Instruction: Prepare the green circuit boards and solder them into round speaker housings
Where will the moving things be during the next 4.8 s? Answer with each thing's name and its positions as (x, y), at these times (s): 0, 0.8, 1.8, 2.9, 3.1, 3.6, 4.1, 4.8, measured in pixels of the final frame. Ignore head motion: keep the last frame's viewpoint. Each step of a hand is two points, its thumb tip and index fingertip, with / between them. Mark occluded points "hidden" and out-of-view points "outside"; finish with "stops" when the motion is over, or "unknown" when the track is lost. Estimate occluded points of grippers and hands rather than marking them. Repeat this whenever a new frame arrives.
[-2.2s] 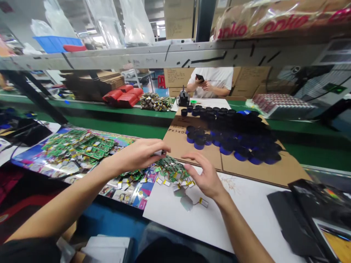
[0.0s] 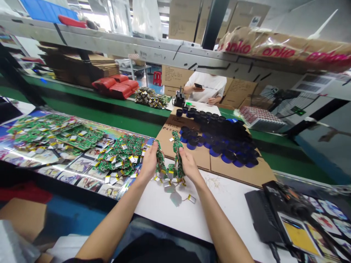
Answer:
green circuit board panel with batteries: (160, 158) (168, 155) hidden hidden hidden hidden hidden hidden
green circuit board strip with batteries: (176, 139) (176, 139) (176, 139) (169, 146) (171, 148) (171, 165) hidden hidden
green circuit board panel with batteries: hidden hidden hidden hidden hidden (126, 146) (126, 146) (134, 134)
left hand: (158, 141)/(161, 154) (170, 152)/(161, 159) (165, 139)/(166, 141) (167, 138)/(166, 135) (169, 142)/(167, 136) (176, 154)/(167, 165) (146, 140)/(143, 144) (128, 129)/(122, 129)
right hand: (179, 148)/(178, 158) (173, 151)/(178, 162) (180, 149)/(178, 150) (176, 151)/(177, 152) (180, 153)/(181, 147) (174, 157)/(176, 165) (172, 161)/(167, 159) (179, 159)/(175, 160)

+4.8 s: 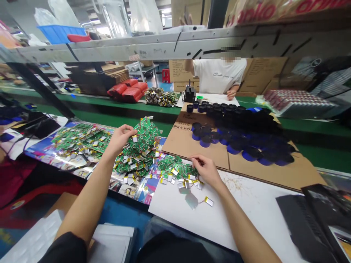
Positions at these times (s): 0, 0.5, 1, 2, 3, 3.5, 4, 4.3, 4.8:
green circuit board panel with batteries: (144, 137) (198, 149) (187, 144) (173, 144) (180, 139) hidden hidden hidden hidden
left hand: (138, 131)/(133, 132) (195, 155)/(189, 149) (186, 133)/(189, 142) (171, 128)/(177, 143) (184, 136)/(171, 144) (184, 157)/(177, 160) (192, 141)/(190, 142) (184, 142)/(175, 148) (179, 150)/(175, 154)
right hand: (192, 159)/(188, 160) (210, 145)/(201, 150) unknown

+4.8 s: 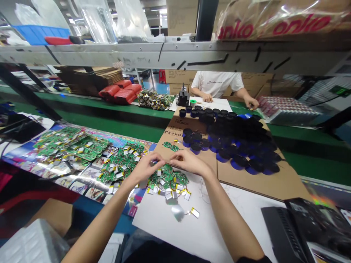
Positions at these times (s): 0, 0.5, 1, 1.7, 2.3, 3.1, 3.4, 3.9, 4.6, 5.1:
green circuit board strip with batteries: (171, 147) (173, 148) (169, 158) hidden hidden hidden hidden hidden hidden hidden
green circuit board panel with batteries: hidden hidden (125, 154) (126, 159) (131, 144) (177, 138) (179, 143) (171, 144) stops
left hand: (166, 160)/(163, 163) (169, 147)/(163, 144) (171, 156)/(167, 156) (132, 152)/(128, 154) (128, 143)/(120, 141) (167, 129)/(172, 137) (171, 134)/(178, 138) (171, 134)/(178, 142) (174, 135)/(180, 142) (175, 134)/(179, 144)
right hand: (172, 161)/(170, 162) (183, 153)/(182, 150) (171, 156)/(175, 161) (167, 162)/(167, 163) (167, 153)/(165, 153) (184, 141)/(179, 142) (184, 139)/(188, 151) (180, 136)/(175, 146) (181, 136)/(176, 142) (183, 137)/(176, 140)

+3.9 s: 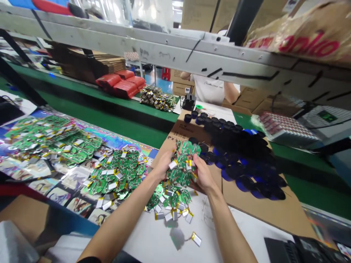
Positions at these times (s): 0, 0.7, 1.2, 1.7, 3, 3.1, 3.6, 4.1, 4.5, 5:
green circuit board panel with batteries: (183, 162) (185, 162) (185, 164) (168, 155) (185, 184) (179, 191) hidden hidden hidden hidden
green circuit board strip with batteries: hidden hidden hidden (183, 156) (191, 159) (191, 159) (185, 158) (187, 161) (178, 181) hidden
left hand: (179, 146)/(184, 154) (184, 149)/(187, 155) (186, 148)/(186, 158) (174, 142)/(172, 150) (182, 171)/(174, 177) (179, 178)/(170, 185) (174, 162)/(172, 166) (179, 159)/(181, 156) (179, 171)/(173, 179) (179, 155)/(176, 152)
right hand: (192, 153)/(182, 160) (191, 151)/(183, 155) (194, 152)/(183, 152) (183, 145)/(181, 154) (188, 171)/(183, 172) (182, 179)/(178, 181) (187, 169)/(182, 168) (193, 163)/(193, 159) (186, 174)/(182, 183) (179, 190)/(177, 190)

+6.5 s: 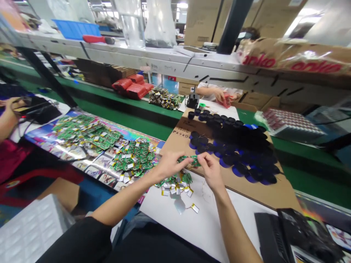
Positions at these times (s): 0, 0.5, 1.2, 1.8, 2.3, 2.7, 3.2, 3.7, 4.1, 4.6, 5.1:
green circuit board panel with batteries: (140, 152) (140, 152) (142, 152) (148, 140) (177, 161) (173, 158) (176, 157) (167, 145) (165, 145) (181, 151) (164, 153)
green circuit board strip with batteries: hidden hidden hidden hidden hidden hidden hidden (183, 148) (181, 147) (178, 147) (176, 146)
left hand: (193, 159)/(183, 164) (169, 163)/(168, 161) (139, 144)/(134, 141) (144, 138)/(143, 133) (169, 145)/(173, 145) (166, 143)/(169, 143) (170, 142)/(175, 139) (163, 137)/(167, 140) (161, 137)/(167, 138) (179, 140)/(185, 148) (167, 141)/(168, 144)
right hand: (197, 156)/(196, 162) (179, 171)/(180, 173) (185, 172)/(183, 174) (178, 157)/(175, 155) (189, 148)/(179, 152) (182, 143)/(179, 151) (188, 146)/(184, 153) (180, 136)/(185, 146) (181, 136)/(180, 143) (189, 146)/(182, 152) (189, 149)/(190, 160)

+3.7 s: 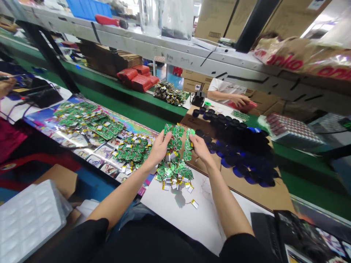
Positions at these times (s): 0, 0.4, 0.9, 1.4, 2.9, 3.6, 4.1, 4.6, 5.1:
green circuit board panel with batteries: (174, 140) (174, 140) (188, 148) (170, 148) (188, 158) (188, 167) (173, 163) (173, 163) (180, 163)
green circuit board strip with batteries: (189, 145) (187, 144) (184, 142) (181, 141) stops
left hand: (173, 131)/(174, 135) (171, 131)/(175, 133) (188, 136)/(192, 145) (175, 136)/(175, 139) (190, 163)/(191, 165) (191, 166)/(193, 174) (177, 159)/(178, 166) (179, 157)/(182, 164) (183, 155)/(187, 155)
right hand: (187, 133)/(191, 143) (189, 132)/(187, 139) (197, 143)/(189, 149) (197, 146)/(197, 157) (194, 156)/(196, 163) (199, 155)/(198, 169) (237, 108)/(233, 112) (215, 139)/(211, 143) (181, 162)/(182, 164)

